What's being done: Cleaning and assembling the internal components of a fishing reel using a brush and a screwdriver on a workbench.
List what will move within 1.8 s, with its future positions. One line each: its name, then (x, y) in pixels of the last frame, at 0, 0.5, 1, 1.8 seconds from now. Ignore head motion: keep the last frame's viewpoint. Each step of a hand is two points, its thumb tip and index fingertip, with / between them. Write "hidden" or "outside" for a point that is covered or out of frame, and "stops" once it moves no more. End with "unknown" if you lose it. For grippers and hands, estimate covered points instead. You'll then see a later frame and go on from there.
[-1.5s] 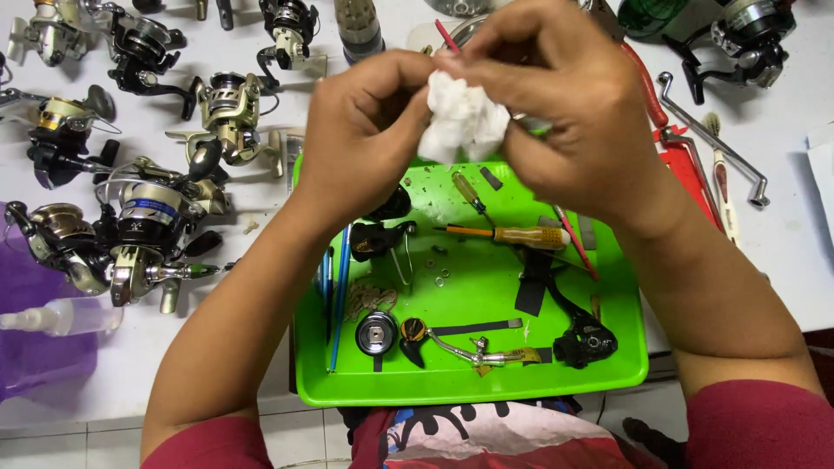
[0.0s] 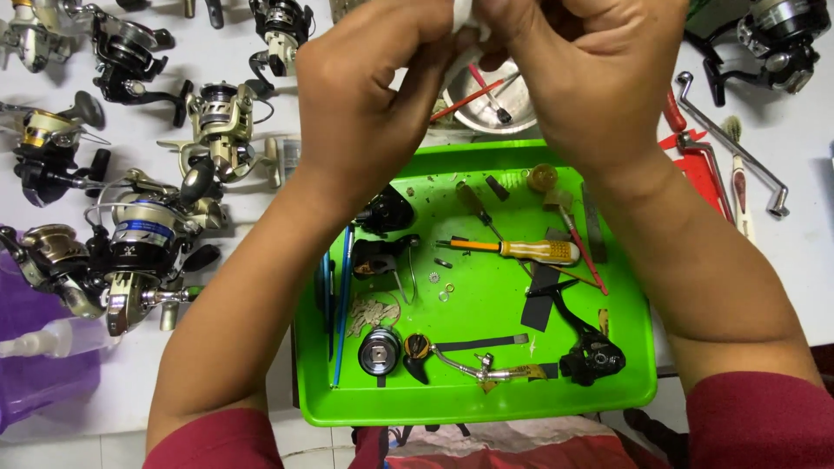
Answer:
crumpled white tissue: (465, 22) hidden hidden (738, 32)
left hand: (454, 31)/(439, 62) (454, 22)/(445, 55) (502, 58)/(470, 73) (210, 190)/(244, 107)
right hand: outside/(515, 38) (478, 27)/(490, 17) (491, 27)/(511, 75) (751, 41)/(737, 35)

